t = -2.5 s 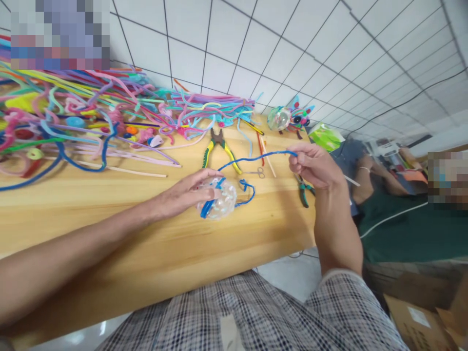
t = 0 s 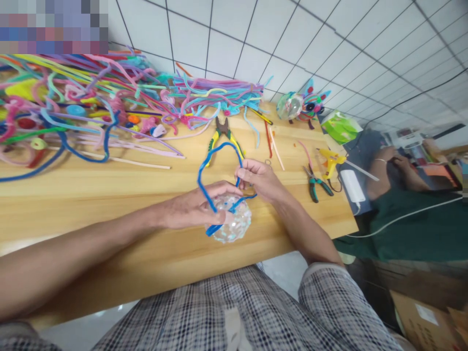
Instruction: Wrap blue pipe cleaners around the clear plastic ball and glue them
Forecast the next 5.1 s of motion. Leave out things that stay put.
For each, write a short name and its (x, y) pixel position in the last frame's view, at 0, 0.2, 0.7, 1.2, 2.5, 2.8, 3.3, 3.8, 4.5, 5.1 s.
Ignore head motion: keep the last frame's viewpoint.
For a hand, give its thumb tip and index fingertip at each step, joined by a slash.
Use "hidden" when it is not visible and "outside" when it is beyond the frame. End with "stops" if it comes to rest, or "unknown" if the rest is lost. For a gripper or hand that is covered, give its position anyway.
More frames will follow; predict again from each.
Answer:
clear plastic ball with blue band: (230, 219) (230, 219) (230, 205) (227, 190) stops
long blue pipe cleaner: (216, 149) (210, 150) (237, 130) (243, 136) (221, 136) (242, 157) (241, 158) (256, 164) (264, 164) (268, 165)
left hand: (232, 219)/(242, 197) (232, 218)/(243, 197) (229, 210)/(237, 188) (228, 202)/(234, 176) (230, 202)/(235, 175) (233, 203)/(238, 176) stops
right hand: (235, 172)/(238, 177) (238, 178)/(239, 181) (241, 170)/(241, 173) (242, 174)/(241, 176) (233, 184)/(233, 183) (231, 191)/(234, 189) (231, 183)/(233, 177) (231, 186)/(233, 186) (235, 190)/(233, 189) (234, 191)/(232, 190)

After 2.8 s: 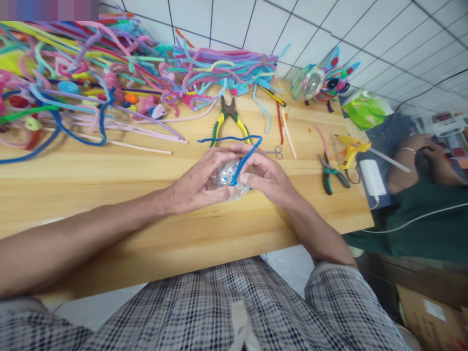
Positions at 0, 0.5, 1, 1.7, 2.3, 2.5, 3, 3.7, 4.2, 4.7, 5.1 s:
long blue pipe cleaner: (250, 139) (249, 141) (267, 148) (276, 149) (281, 149) (282, 149) (283, 150) (273, 153) (267, 149) (264, 149) (262, 149)
left hand: (239, 192)/(245, 163) (237, 193)/(244, 164) (239, 194)/(246, 164) (236, 195)/(247, 164) (236, 195)/(245, 166) (235, 193)/(246, 166) (236, 193)/(246, 168) (237, 195)/(246, 173) (236, 192)/(242, 165) (236, 196)/(246, 166) (235, 197)/(248, 167)
right hand: (236, 179)/(240, 177) (237, 170)/(239, 164) (237, 173)/(238, 173) (241, 178)/(239, 178) (240, 180)/(238, 178) (240, 180)/(238, 178) (239, 181)/(238, 181) (238, 180)/(243, 174) (236, 177)/(239, 148) (238, 168)/(236, 147) (241, 164)/(241, 157)

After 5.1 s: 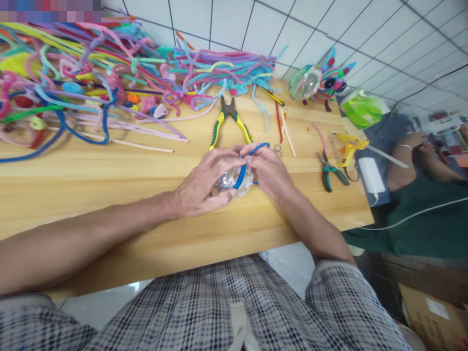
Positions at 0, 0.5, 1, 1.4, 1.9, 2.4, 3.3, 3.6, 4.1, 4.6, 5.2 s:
long blue pipe cleaner: (262, 145) (246, 142) (249, 144) (245, 145) (253, 136) (254, 140) (253, 141) (253, 140) (254, 136) (259, 145) (262, 148)
left hand: (235, 193)/(248, 163) (232, 195)/(251, 172) (232, 196)/(250, 162) (232, 193)/(249, 170) (229, 184)/(240, 161) (228, 177)/(237, 153) (227, 174)/(238, 157) (226, 173)/(238, 157) (230, 182)/(237, 163) (232, 190)/(243, 167) (236, 187)/(238, 154)
right hand: (241, 160)/(242, 154) (236, 152)/(240, 155) (237, 147)/(244, 155) (239, 144)/(243, 156) (242, 161)/(245, 152) (229, 182)/(231, 158) (229, 185)/(232, 160) (228, 185)/(231, 161) (235, 172)/(237, 152) (242, 158)/(240, 156) (238, 159)/(238, 161)

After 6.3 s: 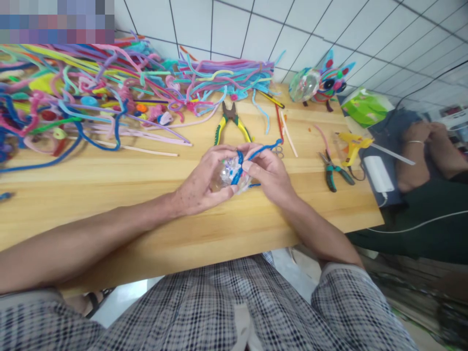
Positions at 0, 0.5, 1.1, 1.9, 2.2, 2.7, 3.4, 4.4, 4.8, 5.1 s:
right hand: (237, 164)/(243, 161) (237, 163)/(241, 158) (236, 165)/(240, 161) (236, 167)/(241, 165) (239, 164)/(244, 163) (239, 162)/(244, 160) (241, 161)/(245, 160) (248, 156)/(251, 157) (245, 156)/(248, 156) (244, 153)/(246, 153)

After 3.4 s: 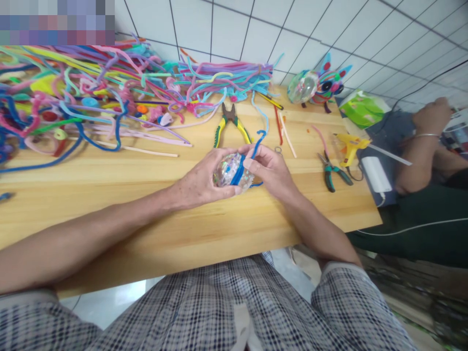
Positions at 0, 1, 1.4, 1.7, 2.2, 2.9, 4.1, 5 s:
long blue pipe cleaner: (255, 150) (263, 149) (261, 148) (260, 148) (261, 147) (261, 145) stops
left hand: (239, 189)/(239, 153) (234, 189)/(237, 150) (232, 191)/(238, 151) (233, 195)/(240, 151) (234, 194)/(241, 152) (231, 199)/(243, 147) (235, 199)/(243, 152) (238, 186)/(243, 159)
right hand: (241, 161)/(244, 161) (248, 156)/(250, 157) (245, 156)/(247, 156) (244, 154)/(246, 154) (247, 151)/(247, 152) (249, 145)/(248, 148) (247, 143)/(251, 152) (246, 143)/(251, 152)

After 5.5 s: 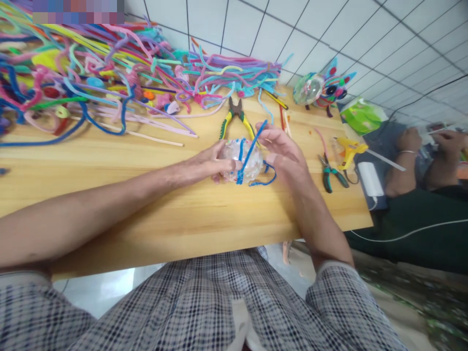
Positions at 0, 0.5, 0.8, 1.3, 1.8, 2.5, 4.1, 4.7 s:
clear plastic ball with blue band: (242, 161) (238, 162) (239, 157) (240, 157) (240, 157) (241, 158) (238, 156) (235, 149)
long blue pipe cleaner: (255, 140) (261, 143) (264, 141) (269, 145) (269, 144) (269, 144) (267, 172) (262, 172)
yellow hot glue gun: (350, 149) (350, 149) (350, 149) (350, 149) (350, 149) (350, 149) (351, 139) (286, 157)
left hand: (243, 167)/(238, 156) (244, 165)/(237, 157) (244, 178)/(241, 137) (240, 171)/(243, 139) (241, 172)/(243, 139) (242, 174)/(250, 141) (239, 173)/(242, 139) (238, 166)/(238, 134)
right hand: (262, 153)/(257, 141) (243, 157)/(248, 154) (246, 154)/(250, 149) (249, 155)/(252, 154) (247, 156)/(251, 154) (249, 154)/(251, 155) (322, 136)/(324, 134) (275, 173)/(273, 171)

